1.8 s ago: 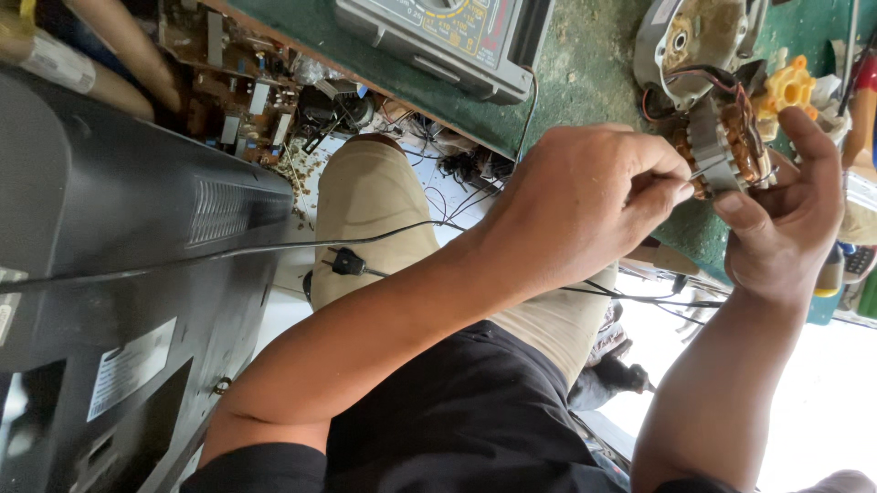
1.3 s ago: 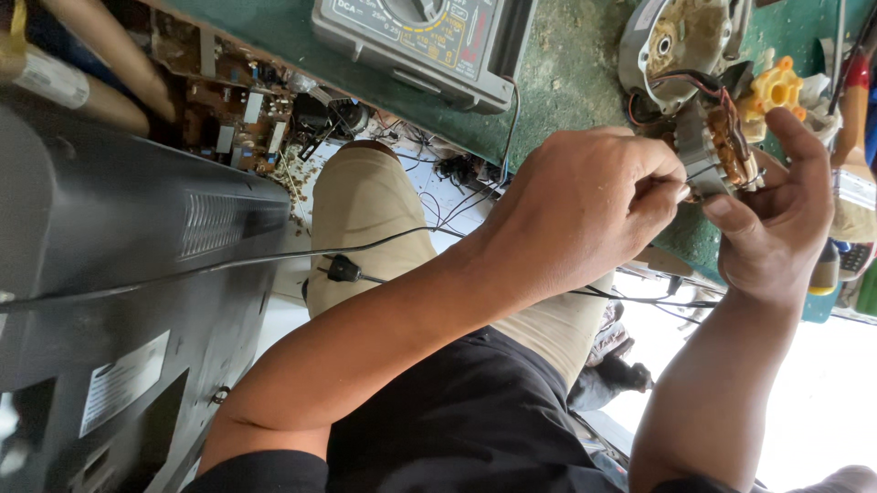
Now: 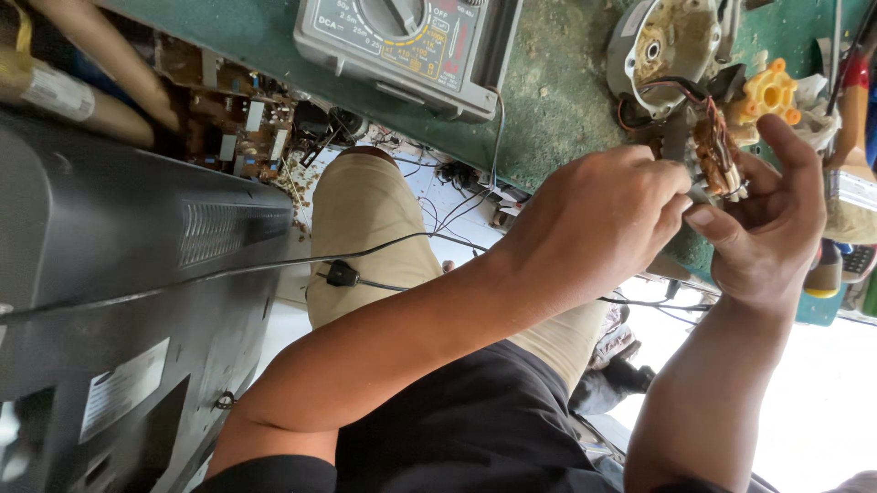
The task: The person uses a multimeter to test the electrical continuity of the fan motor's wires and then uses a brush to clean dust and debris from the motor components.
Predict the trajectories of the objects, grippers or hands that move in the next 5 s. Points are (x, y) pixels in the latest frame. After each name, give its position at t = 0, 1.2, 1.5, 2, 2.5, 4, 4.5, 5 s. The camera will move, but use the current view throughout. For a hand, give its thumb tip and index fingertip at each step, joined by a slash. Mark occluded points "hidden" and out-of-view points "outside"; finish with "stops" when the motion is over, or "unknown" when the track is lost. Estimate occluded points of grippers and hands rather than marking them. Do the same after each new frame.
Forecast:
copper-wound motor stator: (703, 151) (730, 185) (733, 189) (729, 190) (743, 195) (761, 191) (770, 188) (808, 182)
left hand: (685, 209)/(661, 218) (679, 223)/(657, 209) (659, 239)/(638, 218) (679, 245)/(686, 229) (701, 231)/(716, 217) (682, 215)/(686, 201) (690, 228)/(689, 205) (722, 224)/(740, 215)
right hand: (696, 221)/(769, 130) (749, 197)/(736, 200) (767, 187)/(765, 183) (765, 176)/(767, 183) (755, 189)/(769, 177) (754, 227)/(757, 230) (766, 231)/(763, 237) (767, 234)/(786, 225)

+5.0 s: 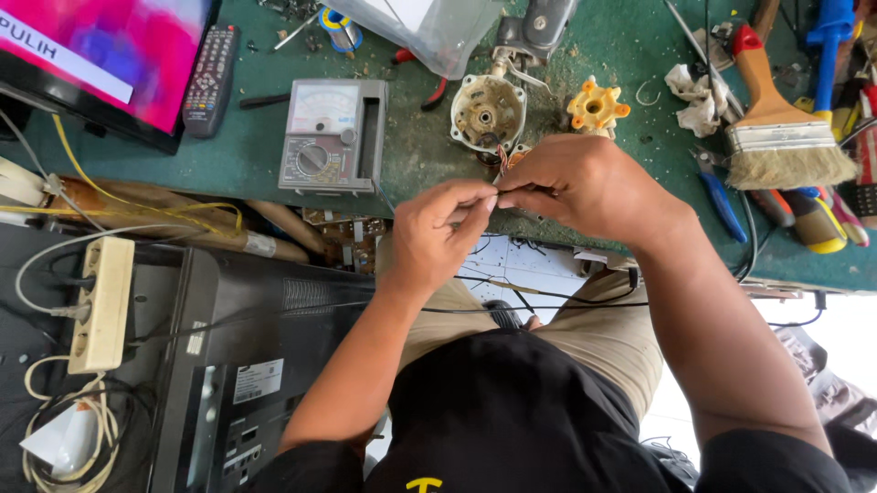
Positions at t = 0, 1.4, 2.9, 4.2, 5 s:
copper-wound motor stator: (518, 167) (514, 181) (505, 186) (527, 184) (510, 190)
blue-handled wire cutters: (719, 197) (719, 197) (719, 197) (744, 157) (547, 197)
left hand: (492, 208)/(494, 200) (503, 185)/(508, 187) (513, 197)/(509, 191) (522, 166)/(524, 164) (520, 166)/(523, 164)
right hand: (504, 206)/(499, 197) (514, 212)/(517, 208) (502, 176)/(511, 182) (786, 159)/(736, 192) (539, 220)/(557, 203)

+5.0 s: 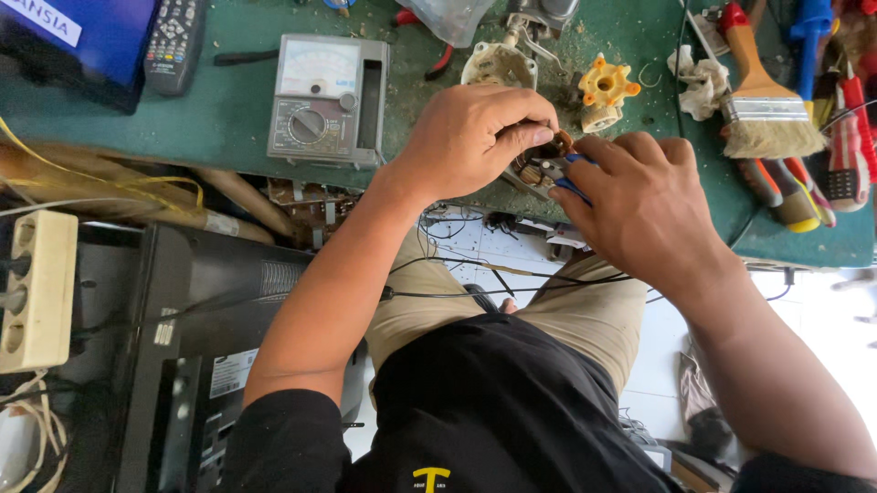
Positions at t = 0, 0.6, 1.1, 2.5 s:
copper-wound motor stator: (540, 162) (539, 163) (545, 155) (557, 151)
blue-handled wire cutters: (565, 173) (551, 177) (663, 147) (699, 143)
left hand: (552, 136)/(553, 134) (553, 138)/(558, 140) (507, 137)/(515, 137) (508, 142)/(494, 127)
right hand: (557, 196)/(575, 179) (552, 196)/(568, 178) (630, 166)/(662, 136) (544, 202)/(587, 140)

